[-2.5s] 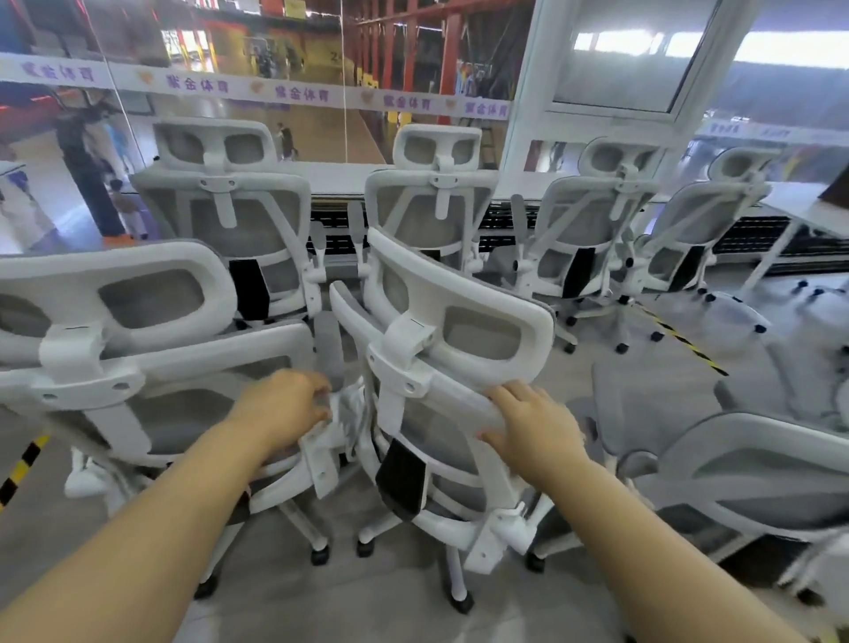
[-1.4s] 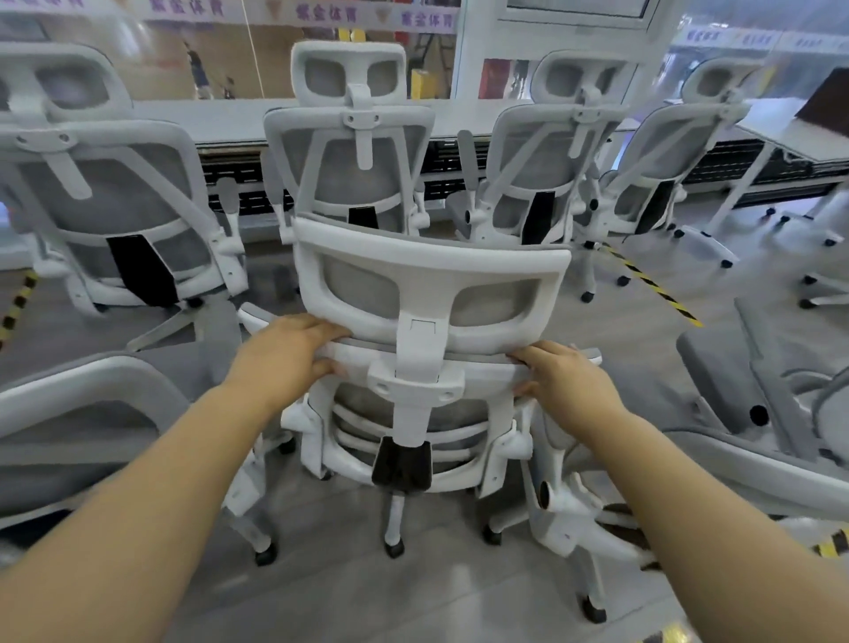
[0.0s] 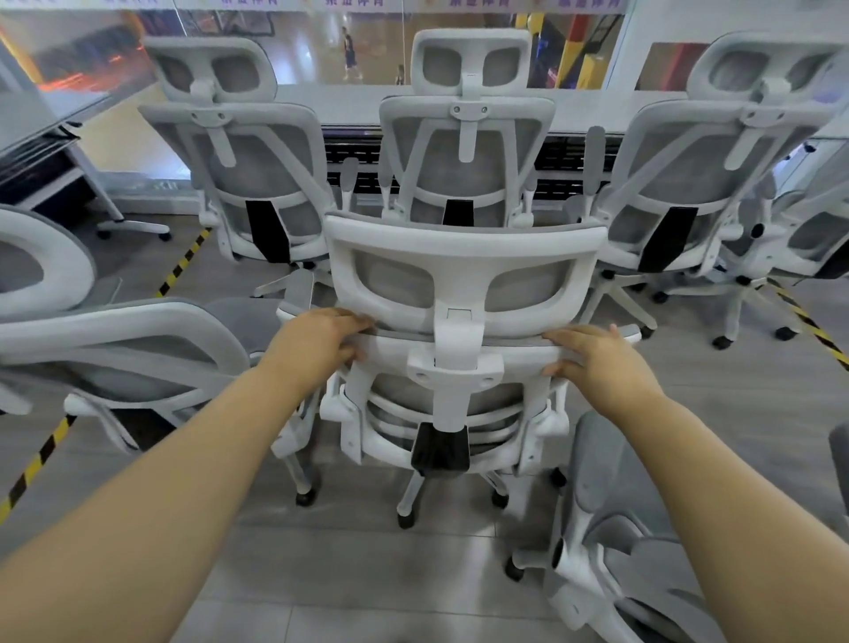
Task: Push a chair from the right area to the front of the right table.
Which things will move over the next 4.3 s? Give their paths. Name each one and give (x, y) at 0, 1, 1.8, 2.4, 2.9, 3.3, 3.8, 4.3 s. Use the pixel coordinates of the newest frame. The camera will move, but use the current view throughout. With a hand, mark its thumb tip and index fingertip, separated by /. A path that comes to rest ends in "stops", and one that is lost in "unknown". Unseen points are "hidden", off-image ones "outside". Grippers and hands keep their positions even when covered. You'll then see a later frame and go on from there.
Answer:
white mesh office chair: (450, 400) (488, 394) (479, 390) (463, 378) stops
white mesh office chair: (663, 557) (663, 557) (663, 557) (663, 557) (663, 557) outside outside outside
left hand: (354, 344)/(373, 316) (418, 344)/(424, 319) (413, 348)/(415, 312) (405, 450)/(404, 411) outside/(575, 637) outside outside outside
right hand: (548, 362)/(545, 331) (599, 364)/(596, 334) (594, 356)/(593, 327) (627, 512)/(630, 451) outside outside outside outside

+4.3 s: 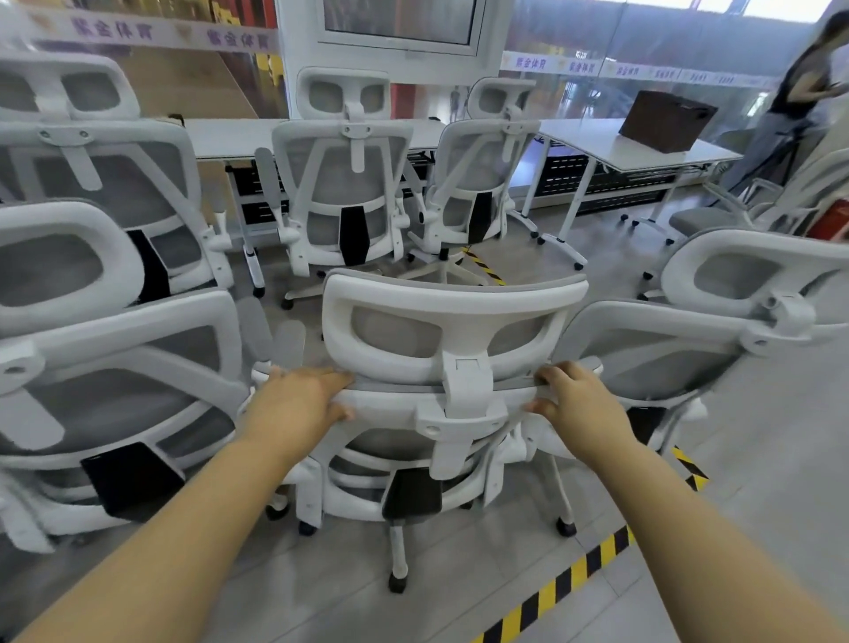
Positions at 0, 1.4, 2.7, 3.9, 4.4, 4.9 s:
white mesh office chair: (435, 435) (478, 349) (457, 326) (444, 320) (439, 313) (439, 310)
left hand: (350, 396)/(356, 366) (463, 296)/(456, 281) (449, 278)/(445, 262) (430, 261)/(429, 250) (454, 262)/(438, 251) (546, 301)/(526, 294)
right hand: (528, 396)/(538, 370) (573, 277)/(574, 263) (549, 248)/(545, 238) (528, 239)/(526, 229) (544, 238)/(531, 222) (637, 289)/(619, 275)

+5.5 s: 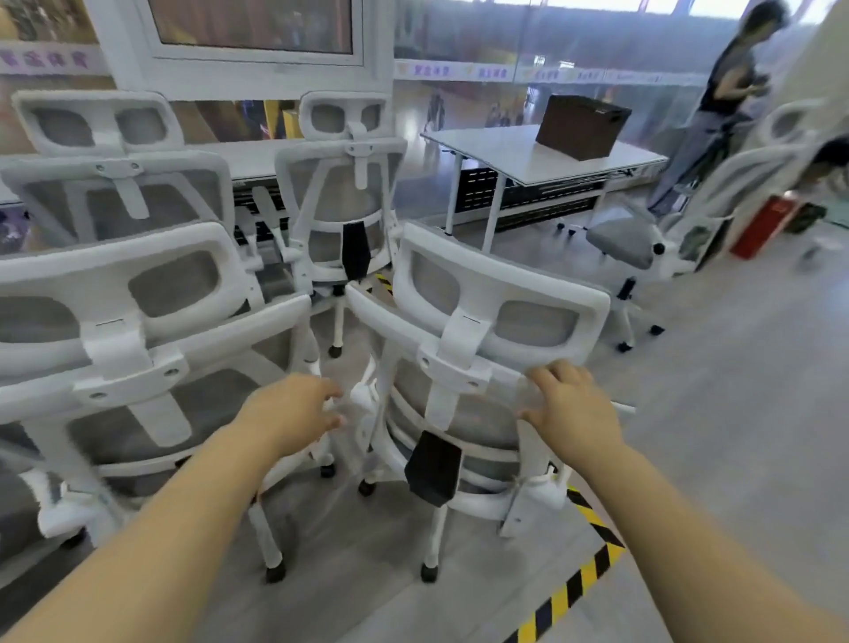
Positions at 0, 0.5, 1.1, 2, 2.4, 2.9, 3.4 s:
white mesh office chair: (451, 391) (443, 399) (465, 364) (445, 338) (440, 342) (448, 346) (447, 338)
left hand: (346, 410)/(346, 385) (425, 337)/(431, 298) (467, 297)/(470, 277) (455, 260)/(452, 248) (470, 269)/(466, 257) (480, 270)/(475, 257) (471, 265)/(466, 255)
right hand: (523, 421)/(531, 384) (549, 383)/(542, 358) (579, 298)/(565, 284) (547, 243)/(534, 236) (557, 243)/(540, 238) (565, 247)/(550, 242) (557, 241)/(542, 234)

